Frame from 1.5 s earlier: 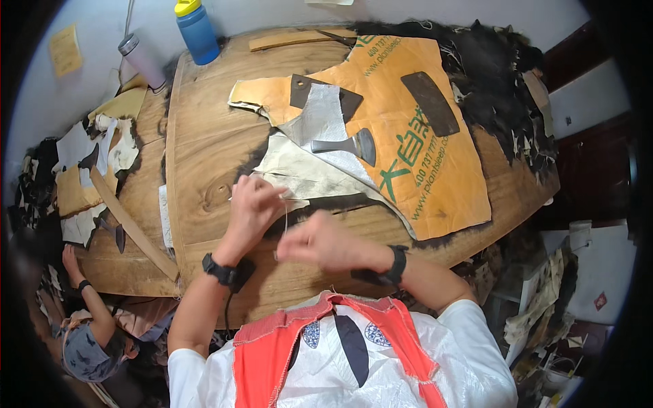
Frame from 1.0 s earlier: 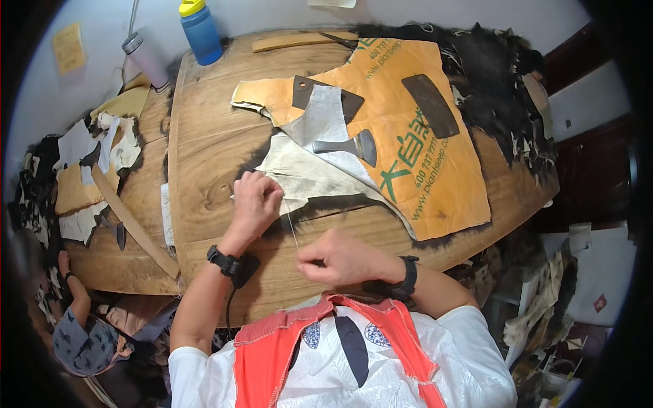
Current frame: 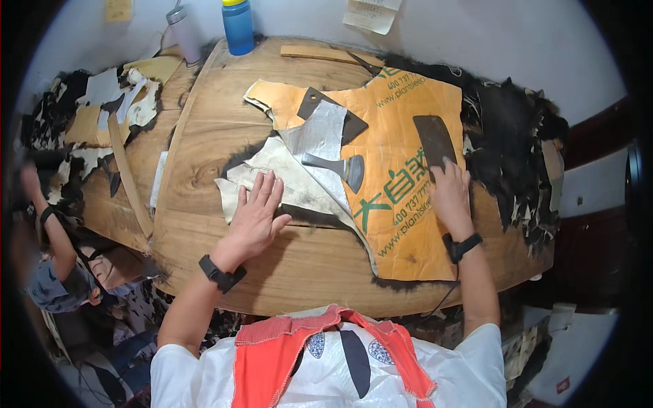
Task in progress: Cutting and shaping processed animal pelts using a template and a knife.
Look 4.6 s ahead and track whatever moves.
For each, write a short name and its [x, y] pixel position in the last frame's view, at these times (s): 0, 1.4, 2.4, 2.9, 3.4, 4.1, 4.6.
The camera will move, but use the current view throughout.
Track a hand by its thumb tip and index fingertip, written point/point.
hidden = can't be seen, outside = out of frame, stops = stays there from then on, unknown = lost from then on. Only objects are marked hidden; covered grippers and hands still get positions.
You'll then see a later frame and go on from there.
vest-shaped black fur pelt: [291, 184] [234, 207] [291, 217] stops
fan-bladed metal knife: [339, 167] [250, 171] [256, 189] [229, 172] [221, 182] [274, 168] [450, 167]
small fur offcut strip: hidden hidden [210, 220] [199, 223] [207, 214] [232, 277] [203, 298]
left hand: [282, 217]/[276, 179] [227, 186]/[224, 181] [194, 219]/[190, 215] [234, 215]/[225, 215] [236, 214]/[232, 215] [205, 291]/[197, 289] [156, 286]/[134, 280]
right hand: [424, 177]/[428, 170] [240, 172]/[234, 169] [249, 201]/[242, 201] [232, 196]/[230, 198] [224, 202]/[223, 202] [289, 200]/[275, 197] [440, 187]/[433, 170]

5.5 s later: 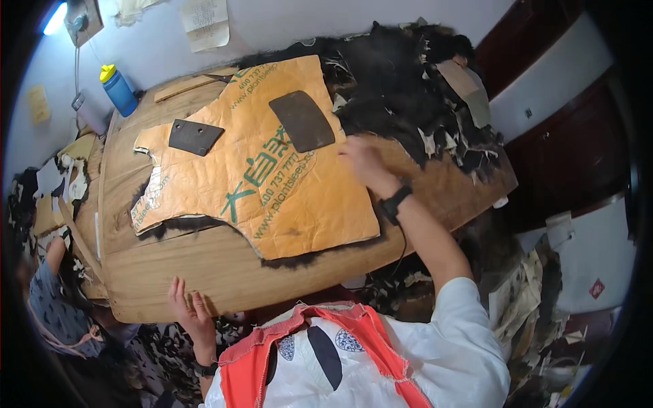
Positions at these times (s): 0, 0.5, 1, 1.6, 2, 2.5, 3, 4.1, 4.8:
orange vest template: [260, 163] [260, 163] [260, 163] [260, 163] [260, 163] [260, 163] [251, 156] [261, 185] [258, 185]
vest-shaped black fur pelt: [194, 223] [194, 223] [194, 223] [194, 223] [194, 223] [194, 223] [198, 227] hidden [193, 166]
fan-bladed metal knife: [366, 158] [402, 172] stops
metal weight plate with two holes: [195, 137] [195, 137] [195, 137] [195, 137] [195, 137] [195, 137] [195, 137] [168, 156] [160, 115]
plain dark weight plate: [302, 121] [302, 121] [302, 121] [302, 121] [302, 121] [302, 121] [302, 121] [314, 122] [368, 184]
thin white thread: hidden [297, 153] [515, 229] hidden hidden hidden hidden hidden hidden
left hand: [193, 295]/[179, 281] [231, 300]/[220, 286] [249, 265]/[245, 249] [340, 236]/[341, 219] [342, 247]/[342, 230] [183, 215]/[170, 208] [158, 180]/[151, 193] [197, 186]/[205, 153] [159, 219]/[147, 199]
right hand: [345, 157]/[346, 155] [298, 153]/[299, 157] [542, 235]/[542, 236] [505, 206]/[504, 206] [498, 203]/[500, 201] [435, 183]/[436, 178] [348, 180]/[363, 180] [305, 158]/[301, 133] [331, 128]/[338, 129]

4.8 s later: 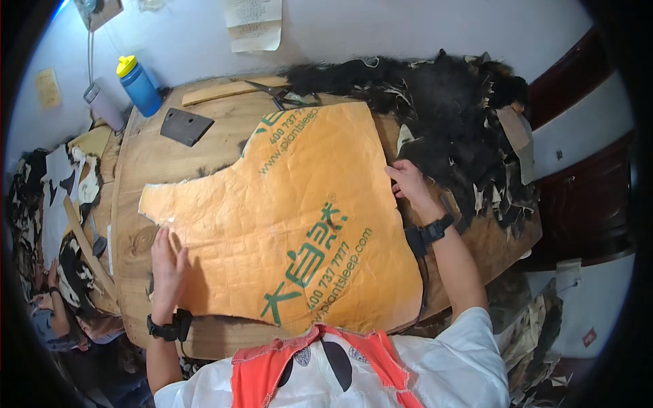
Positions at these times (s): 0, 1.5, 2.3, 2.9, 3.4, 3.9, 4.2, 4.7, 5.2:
orange vest template: [301, 230] [552, 204] [511, 225] stops
vest-shaped black fur pelt: [219, 169] [219, 169] [219, 169] [285, 212] [297, 172] [293, 187] [279, 190] [269, 171] [327, 242]
left hand: [183, 250]/[169, 227] [530, 226]/[530, 226] [234, 305]/[223, 290] [179, 291]/[183, 284] [150, 206]/[152, 205] [145, 208]/[141, 193] [126, 225]/[128, 226] [164, 215]/[165, 206] [238, 243]/[253, 221]
right hand: [385, 170]/[390, 170] [579, 230]/[579, 224] [460, 281]/[456, 273] [428, 295]/[418, 291] [386, 111]/[375, 110] [364, 125]/[373, 119] [367, 136]/[384, 131] [348, 148]/[363, 148] [423, 221]/[428, 209]

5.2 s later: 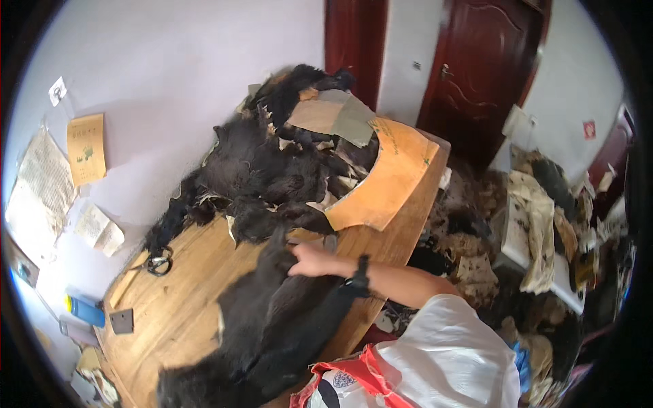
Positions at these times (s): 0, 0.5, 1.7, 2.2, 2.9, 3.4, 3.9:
vest-shaped black fur pelt: [265, 331] [397, 168] [385, 206] stops
whole black and tan pelt with cream underside: [291, 90] [291, 90] [284, 70] [217, 69] [220, 340] [224, 388] [253, 381]
left hand: [180, 372]/[182, 355] [341, 261]/[340, 250] [256, 382]/[252, 378] [257, 375]/[254, 372] [168, 375]/[159, 370] outside outside/[216, 399]
right hand: [293, 271]/[295, 256] [441, 100]/[442, 87] [308, 25]/[300, 31] [214, 130]/[217, 125] [268, 251]/[265, 244] [357, 228]/[360, 228] [327, 358]/[294, 334]

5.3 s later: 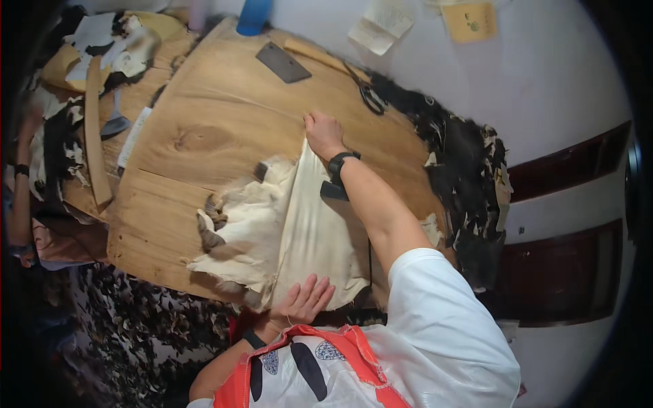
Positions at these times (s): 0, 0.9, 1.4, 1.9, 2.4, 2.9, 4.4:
whole black and tan pelt with cream underside: [311, 230] [292, 223] [306, 225] [294, 225] [312, 224] [321, 225] [327, 227]
left hand: [318, 300]/[327, 283] [275, 282]/[280, 266] [255, 274]/[264, 256] [253, 278]/[263, 262] [246, 230]/[240, 190] [336, 300]/[346, 266] [363, 299]/[377, 273]
right hand: [304, 117]/[308, 121] [251, 130]/[260, 138] [205, 155]/[220, 156] [205, 141]/[224, 148] [366, 238]/[382, 217] [333, 168]/[341, 172] [367, 180]/[374, 187]

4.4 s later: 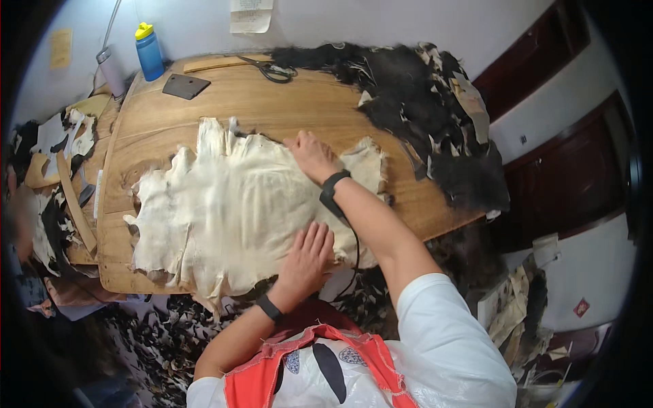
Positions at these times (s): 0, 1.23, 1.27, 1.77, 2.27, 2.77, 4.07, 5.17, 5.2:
whole black and tan pelt with cream underside: [255, 204] [268, 205] [270, 205] [270, 202] [272, 202] [267, 205] [250, 204] [252, 214] [251, 214]
left hand: [327, 265]/[328, 234] [356, 242]/[342, 209] [364, 242]/[347, 207] [365, 249]/[365, 223] [369, 265]/[377, 237] [331, 248]/[326, 243] [270, 268]/[269, 242] [221, 292]/[224, 269] [222, 293]/[225, 270]
right hand: [288, 144]/[301, 148] [328, 141]/[333, 125] [324, 140]/[330, 127] [307, 133]/[317, 136] [309, 120]/[309, 114] [296, 195]/[296, 165] [292, 219]/[282, 188] [307, 277]/[296, 239] [309, 279]/[298, 241]

